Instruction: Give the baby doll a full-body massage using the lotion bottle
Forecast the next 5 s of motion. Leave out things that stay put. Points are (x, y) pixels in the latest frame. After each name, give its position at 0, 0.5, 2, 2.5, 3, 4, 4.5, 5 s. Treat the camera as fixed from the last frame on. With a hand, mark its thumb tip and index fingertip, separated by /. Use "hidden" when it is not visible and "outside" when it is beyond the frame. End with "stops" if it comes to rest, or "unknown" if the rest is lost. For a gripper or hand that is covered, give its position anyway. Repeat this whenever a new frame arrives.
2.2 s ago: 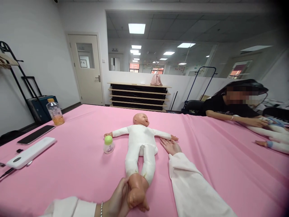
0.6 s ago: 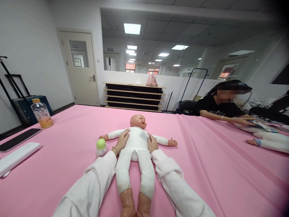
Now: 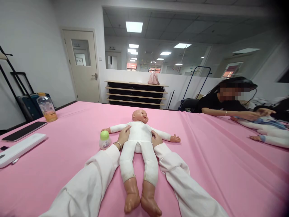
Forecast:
lotion bottle with green cap: (105, 140) (105, 140) (113, 134) (103, 139) stops
left hand: (129, 130)/(132, 126) (129, 130)/(131, 126) (118, 137)/(114, 129) (131, 145)/(129, 130) (161, 160)/(157, 132) (138, 112)/(136, 109) stops
right hand: (150, 132)/(151, 129) (151, 131)/(151, 129) (135, 138)/(126, 137) (128, 137)/(118, 134) (133, 138)/(139, 124) (143, 113)/(141, 112) (138, 112)/(139, 110) (140, 112)/(140, 110)

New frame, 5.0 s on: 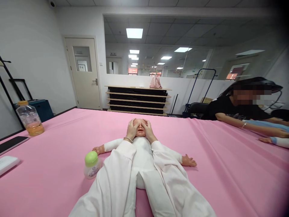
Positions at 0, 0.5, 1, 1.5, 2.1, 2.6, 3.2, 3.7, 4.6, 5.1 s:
baby doll with white cloth body: (140, 166) (140, 165) (139, 166) (139, 166) (138, 166) (138, 165) (140, 172) (139, 171) (139, 162) (139, 162)
left hand: (138, 123)/(136, 119) (138, 123)/(137, 118) (138, 123)/(137, 118) (135, 122)/(137, 119) (135, 122)/(136, 119) (132, 122)/(135, 118) (145, 139)/(136, 124) (143, 137)/(136, 124) (143, 130)/(137, 120) (140, 128)/(138, 120)
right hand: (142, 123)/(143, 120) (142, 124)/(143, 120) (144, 124)/(144, 120) (145, 123)/(143, 121) (143, 124)/(143, 120) (146, 125)/(143, 121) (144, 135)/(148, 126) (147, 131)/(148, 126) (144, 129)/(146, 121) (146, 129)/(146, 122)

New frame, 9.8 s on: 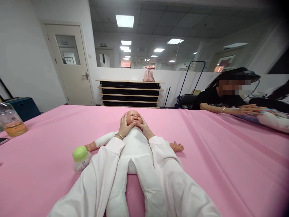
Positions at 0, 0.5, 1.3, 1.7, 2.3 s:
left hand: (134, 122)/(127, 113) (135, 122)/(128, 113) (134, 122)/(128, 112) (134, 121)/(128, 112) (128, 118)/(128, 113)

